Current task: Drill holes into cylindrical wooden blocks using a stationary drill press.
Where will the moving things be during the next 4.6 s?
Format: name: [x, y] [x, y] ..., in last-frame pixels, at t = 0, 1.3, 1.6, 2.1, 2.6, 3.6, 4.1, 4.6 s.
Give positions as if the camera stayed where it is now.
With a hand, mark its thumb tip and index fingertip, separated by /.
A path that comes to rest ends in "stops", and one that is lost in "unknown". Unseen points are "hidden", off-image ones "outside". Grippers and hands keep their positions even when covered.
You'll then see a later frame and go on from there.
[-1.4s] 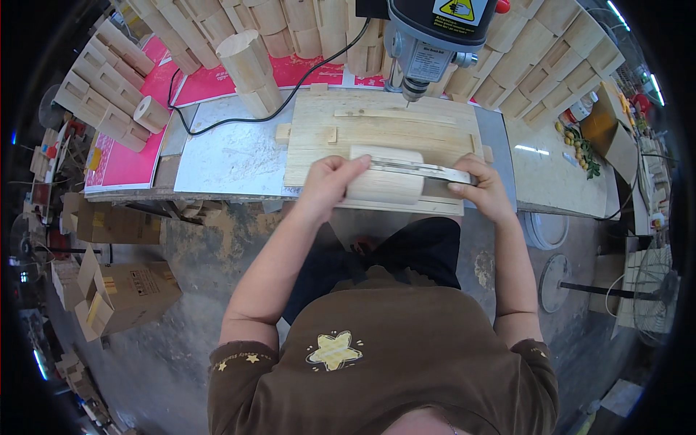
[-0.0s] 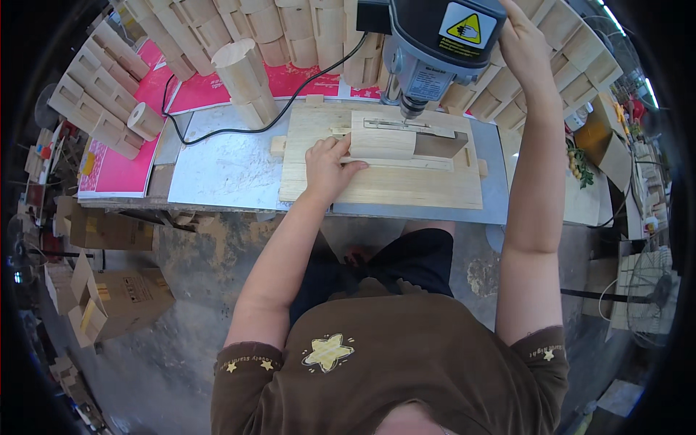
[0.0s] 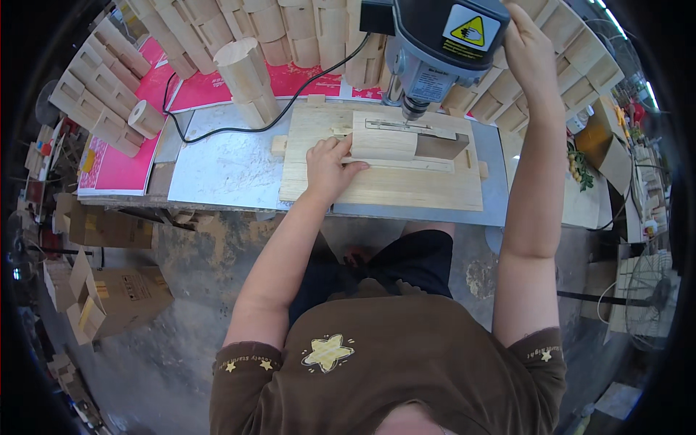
grooved cylindrical wooden block: [384, 139] [406, 141] [403, 139] [405, 141] [404, 139] [299, 166] [332, 177] [382, 174]
wooden drilling jig with guide arm: [427, 149] [447, 153] [445, 150] [440, 150] [445, 151] [417, 181] [425, 187] [429, 184]
drill press feed lever with red knob: [508, 20] [505, 20] [496, 86] [465, 125] [489, 15] [503, 24] stops
left hand: [365, 167]/[357, 136] [387, 169]/[380, 137] [381, 167]/[374, 137] [385, 167]/[377, 143] [385, 165]/[378, 144] [274, 152]/[274, 168] [311, 155]/[305, 175] [364, 171]/[355, 172]
right hand: [501, 10]/[498, 14] [496, 6]/[500, 18] [504, 70]/[505, 87] [457, 139]/[454, 134] [493, 5]/[492, 20] [455, 181]/[456, 165] [461, 187]/[461, 174] [445, 186]/[446, 170]

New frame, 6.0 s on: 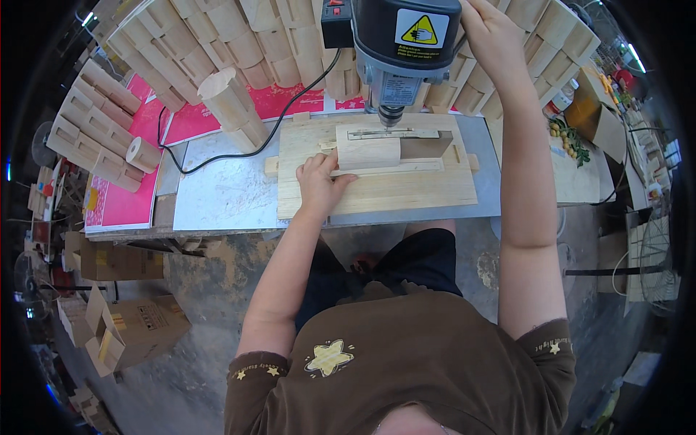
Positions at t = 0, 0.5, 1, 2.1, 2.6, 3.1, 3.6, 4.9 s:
grooved cylindrical wooden block: [368, 148] [368, 148] [383, 147] [398, 142] [403, 140] [403, 143] [215, 179] [118, 145]
wooden drilling jig with guide arm: [412, 149] [412, 148] [426, 150] [438, 143] [443, 144] [447, 149] [410, 178] [419, 188]
drill press feed lever with red knob: [465, 24] [447, 113] [463, 41] [432, 131] [474, 7] [473, 18] stops
left hand: [352, 178]/[343, 150] [352, 178]/[342, 150] [362, 177]/[352, 149] [385, 173]/[372, 141] [387, 171]/[375, 144] [390, 171]/[374, 146] [205, 187]/[197, 179] [132, 146]/[117, 159]
right hand: [464, 2]/[463, 14] [443, 132]/[439, 124] [468, 13]/[469, 24] [453, 129]/[447, 117] [470, 6]/[468, 5] [455, 144]/[451, 131] [445, 177]/[444, 163] [459, 192]/[460, 178]

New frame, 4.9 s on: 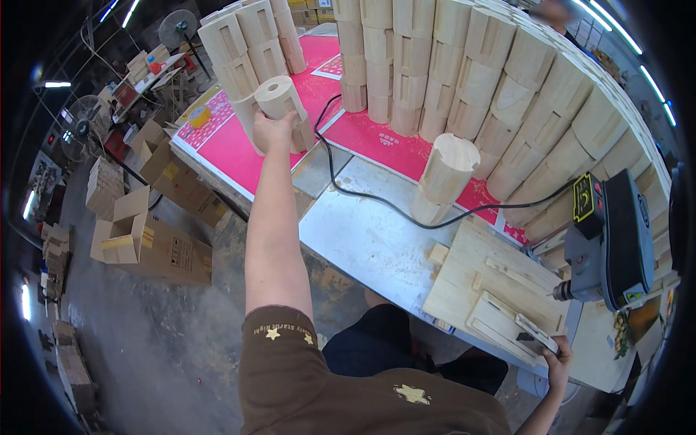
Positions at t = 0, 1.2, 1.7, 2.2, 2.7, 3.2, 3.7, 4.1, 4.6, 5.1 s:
grooved cylindrical wooden block: [449, 166] [448, 167] [442, 158] [454, 179] [487, 311] [472, 309] [469, 309] [472, 317] [487, 318] [507, 315]
wooden drilling jig with guide arm: [519, 334] [521, 328] [517, 325] [517, 318] [524, 327] [518, 322] [517, 329] [519, 335] [528, 331] [534, 327]
left hand: [296, 115]/[268, 113] [451, 185]/[407, 142] [450, 185]/[415, 151] [458, 194]/[429, 169] [487, 304]/[486, 275] [479, 303]/[473, 277] [476, 300]/[479, 283] [481, 306]/[481, 294] [493, 312]/[490, 297] [518, 291]/[508, 278]
right hand: [543, 353]/[549, 343] [543, 343]/[547, 333] [539, 341]/[545, 332] [539, 336]/[546, 327] [544, 338]/[548, 328] [540, 328]/[543, 316] [537, 332]/[541, 320] [539, 341]/[544, 328] [545, 342]/[550, 327] [544, 332]/[548, 320]

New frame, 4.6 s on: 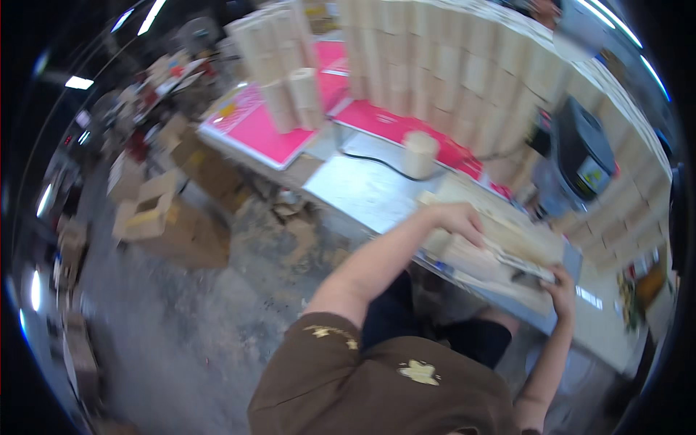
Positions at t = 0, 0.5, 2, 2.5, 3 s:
grooved cylindrical wooden block: [472, 254] [494, 255] [507, 236] [493, 228] [496, 228]
wooden drilling jig with guide arm: [520, 276] [526, 271] [533, 253] [522, 247] [526, 246]
drill press feed lever with red knob: [616, 171] [616, 171] [616, 171] [616, 171] [609, 187]
left hand: [476, 246]/[475, 237] [498, 228]/[490, 221] [480, 251]/[486, 220] [467, 245]/[473, 218] [469, 243]/[477, 217]
right hand: [539, 285]/[542, 271] [536, 275]/[538, 263] [546, 247]/[553, 244] [600, 201]/[599, 188] [608, 165]/[607, 173]

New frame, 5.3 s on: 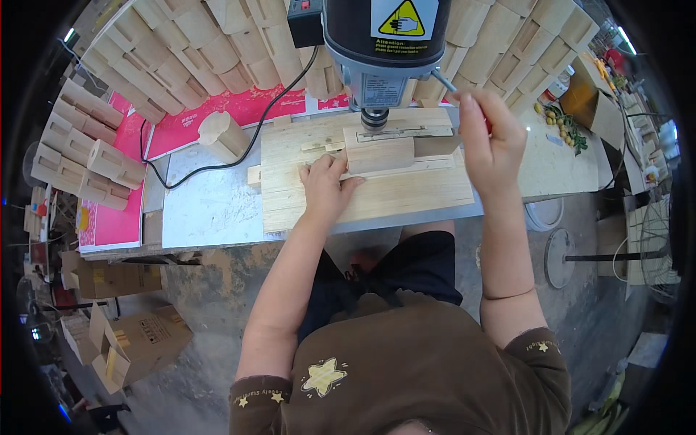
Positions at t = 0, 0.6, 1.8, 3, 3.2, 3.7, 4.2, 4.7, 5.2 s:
grooved cylindrical wooden block: [380, 149] [376, 150] [250, 224] [376, 168] [373, 147] [356, 149] [359, 148] [359, 146] [383, 146]
wooden drilling jig with guide arm: [425, 148] [418, 149] [414, 229] [424, 173] [418, 149] [403, 149] [405, 148] [406, 148] [429, 148]
drill press feed lever with red knob: [459, 94] [437, 112] outside outside outside outside [462, 85] [442, 105] outside
left hand: [361, 179]/[352, 157] [357, 179]/[348, 154] [224, 220]/[232, 217] [363, 206]/[339, 165] [357, 189]/[337, 151] [341, 184]/[327, 152] [341, 183]/[329, 150] [342, 183]/[329, 150] [365, 178]/[352, 147]
right hand: [464, 94]/[461, 100] [433, 131]/[433, 125] [441, 199]/[440, 193] [437, 170]/[440, 152] [430, 146]/[432, 128] [465, 47]/[472, 23] [466, 73]/[471, 87] [432, 131]/[429, 120] outside

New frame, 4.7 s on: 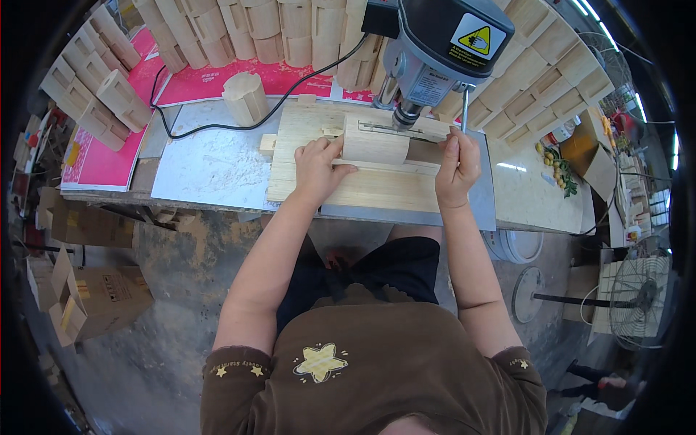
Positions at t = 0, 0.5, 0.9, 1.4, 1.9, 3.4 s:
grooved cylindrical wooden block: [376, 140] [398, 145] [397, 145] [398, 144] [397, 145] [318, 193]
wooden drilling jig with guide arm: [419, 152] [439, 157] [437, 156] [434, 154] [438, 156] [408, 204]
drill press feed lever with red knob: [464, 120] [510, 27] [486, 104] [463, 122] [508, 32] [510, 38]
left hand: [352, 171]/[347, 137] [374, 171]/[370, 139] [372, 172]/[369, 140] [373, 170]/[367, 138] [376, 170]/[372, 142] [292, 171]/[285, 192]
right hand: [452, 139]/[451, 130] [503, 17]/[500, 20] [495, 101]/[490, 111] [454, 139]/[450, 137] [503, 28]/[490, 25] [441, 204]/[442, 186]

